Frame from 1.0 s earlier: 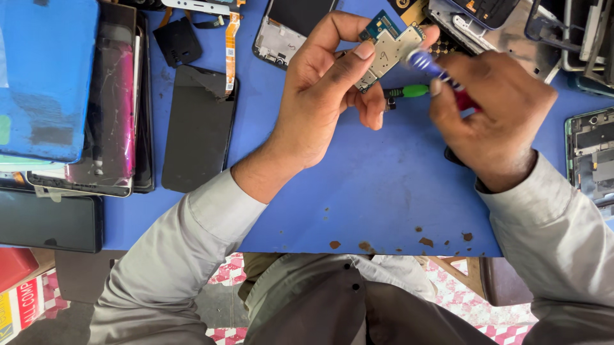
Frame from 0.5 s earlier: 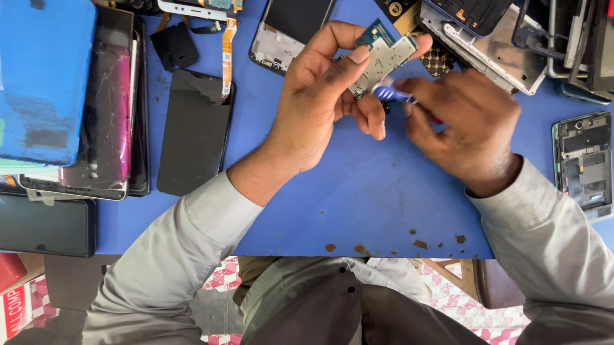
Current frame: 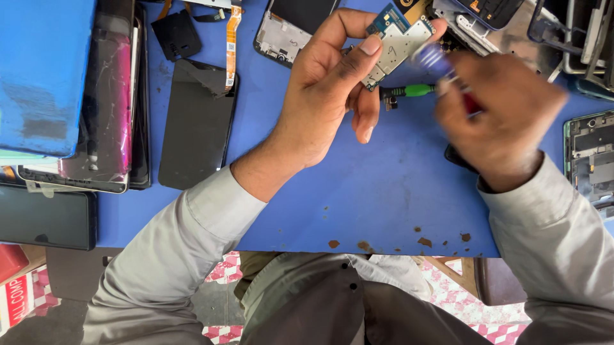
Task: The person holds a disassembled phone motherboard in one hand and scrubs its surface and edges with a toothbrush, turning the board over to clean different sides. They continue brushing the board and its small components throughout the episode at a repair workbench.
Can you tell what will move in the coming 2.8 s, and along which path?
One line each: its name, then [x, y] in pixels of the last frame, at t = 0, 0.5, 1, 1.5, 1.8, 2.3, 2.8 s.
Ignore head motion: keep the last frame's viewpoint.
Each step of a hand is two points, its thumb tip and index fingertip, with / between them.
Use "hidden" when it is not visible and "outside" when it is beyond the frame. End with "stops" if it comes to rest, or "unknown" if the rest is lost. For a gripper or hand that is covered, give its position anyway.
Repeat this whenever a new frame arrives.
blue and red toothbrush: [453, 80] [455, 79] [441, 81] [448, 79] [449, 69] [442, 84] [465, 67]
left hand: [372, 38]/[384, 44] [368, 41]/[378, 38] [364, 39]/[376, 38] [365, 40]/[376, 35] [363, 35]/[374, 32] [375, 41]/[387, 33] [376, 41]/[389, 39]
right hand: [442, 81]/[447, 62] [447, 81]/[454, 66] [441, 86]/[446, 72] [445, 83]/[451, 66] [447, 78]/[450, 62] [433, 86]/[442, 70] [456, 72]/[461, 48]

